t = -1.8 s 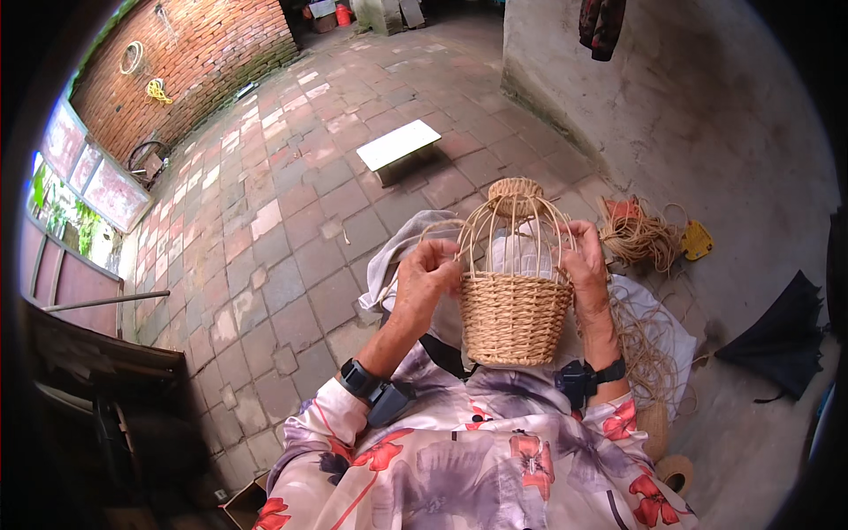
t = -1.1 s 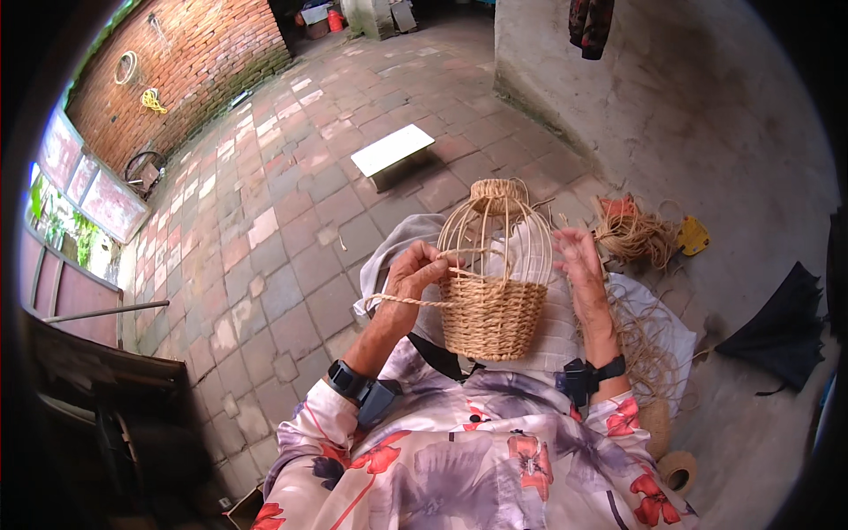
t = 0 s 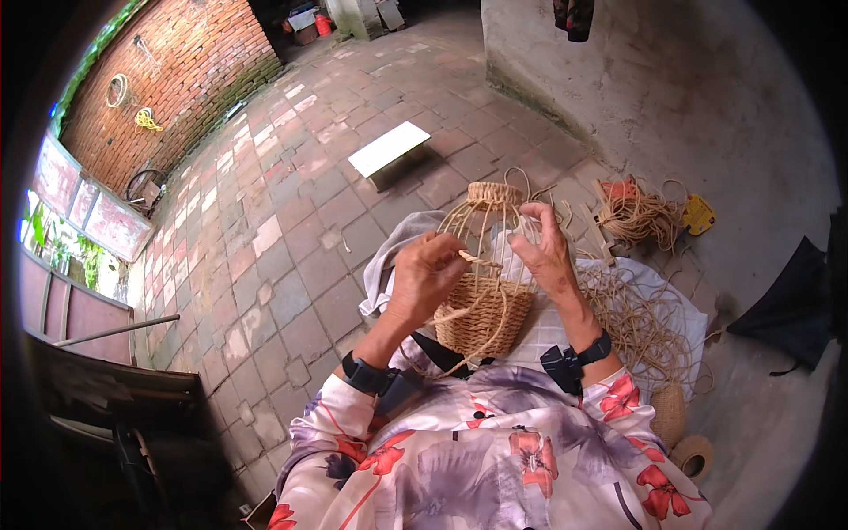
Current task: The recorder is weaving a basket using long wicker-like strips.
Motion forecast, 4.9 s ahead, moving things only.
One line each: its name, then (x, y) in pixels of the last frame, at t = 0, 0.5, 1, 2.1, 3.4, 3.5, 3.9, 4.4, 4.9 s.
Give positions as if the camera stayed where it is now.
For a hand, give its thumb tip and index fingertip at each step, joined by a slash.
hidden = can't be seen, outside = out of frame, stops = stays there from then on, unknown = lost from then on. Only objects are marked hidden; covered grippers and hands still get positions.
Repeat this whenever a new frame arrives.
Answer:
long twisted wicker weaving strip: (472, 260) (409, 269) (454, 280) (420, 268) (461, 240) (464, 243) (477, 238) (385, 260) (355, 297)
left hand: (459, 258)/(458, 253) (383, 275)/(380, 261) (442, 286)/(448, 276) (392, 270)/(394, 265) (439, 257)/(440, 256) (443, 262)/(442, 253) (450, 257)/(458, 237) (346, 269)/(348, 246) (289, 308)/(282, 292)
right hand: (516, 238)/(527, 211) (516, 239)/(526, 211) (516, 239)/(523, 213) (494, 246)/(500, 207) (533, 251)/(535, 214) (529, 251)/(529, 215) (512, 254)/(528, 216) (517, 250)/(521, 221) (516, 247)/(519, 225)

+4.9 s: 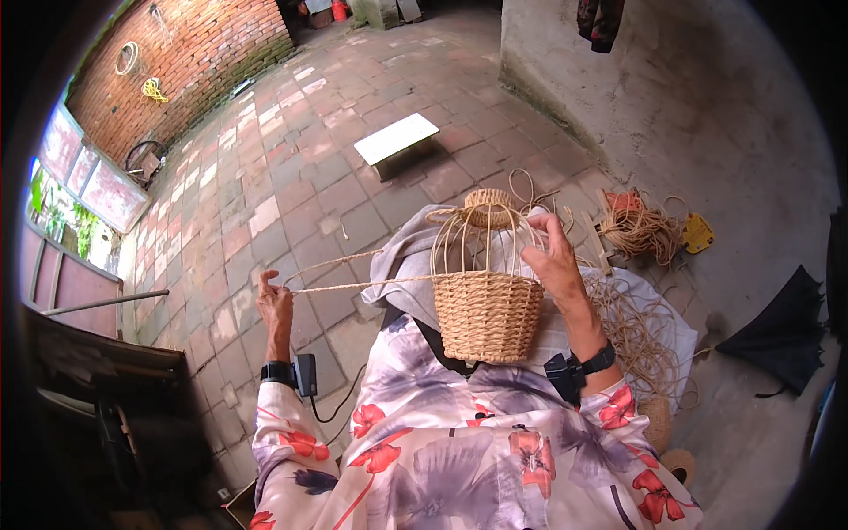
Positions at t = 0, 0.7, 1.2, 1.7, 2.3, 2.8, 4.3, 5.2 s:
long twisted wicker weaving strip: (352, 285) (435, 247) (447, 251) (450, 257) (453, 256) (424, 249) (464, 250) (414, 278)
left hand: (284, 291)/(278, 274) (407, 240)/(419, 248) (431, 239)/(432, 250) (438, 255)/(441, 224) (450, 236)/(449, 209) (422, 265)/(420, 253) (454, 264)/(451, 244) (391, 275)/(403, 295)
right hand: (525, 248)/(529, 226) (532, 249)/(534, 230) (530, 252)/(532, 236) (529, 252)/(531, 234) (530, 252)/(529, 239) (529, 254)/(530, 236) (530, 247)/(542, 219) (543, 252)/(550, 230)

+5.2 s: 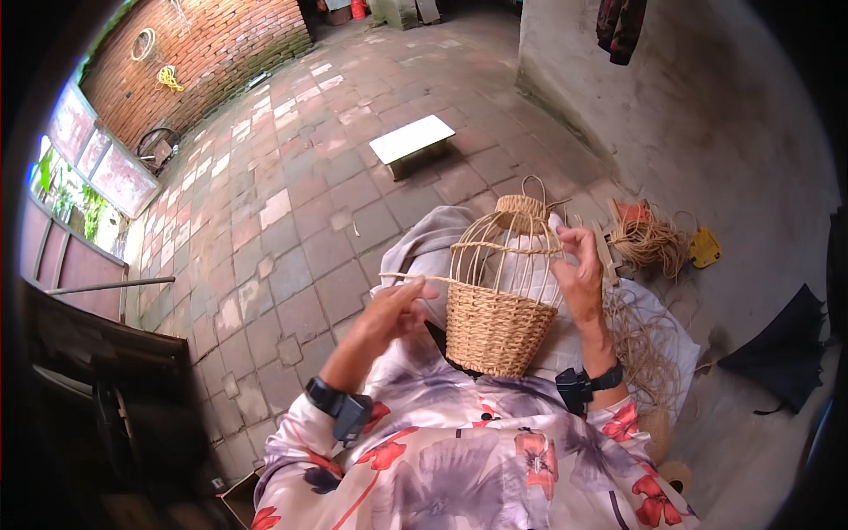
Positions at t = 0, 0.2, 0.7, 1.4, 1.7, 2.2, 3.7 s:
long twisted wicker weaving strip: (427, 278) (412, 248) (430, 259) (432, 250) (441, 276) (436, 217) (414, 286)
left hand: (405, 274)/(416, 295) (442, 248)/(446, 258) (471, 260)/(478, 247) (485, 271)/(491, 248) (429, 258)/(438, 243) (449, 238)/(462, 244) (326, 223)/(322, 211)
right hand: (557, 260)/(565, 238) (554, 261)/(562, 239) (562, 264)/(562, 251) (529, 256)/(534, 229) (535, 252)/(536, 232) (543, 255)/(545, 239) (547, 249)/(543, 241)

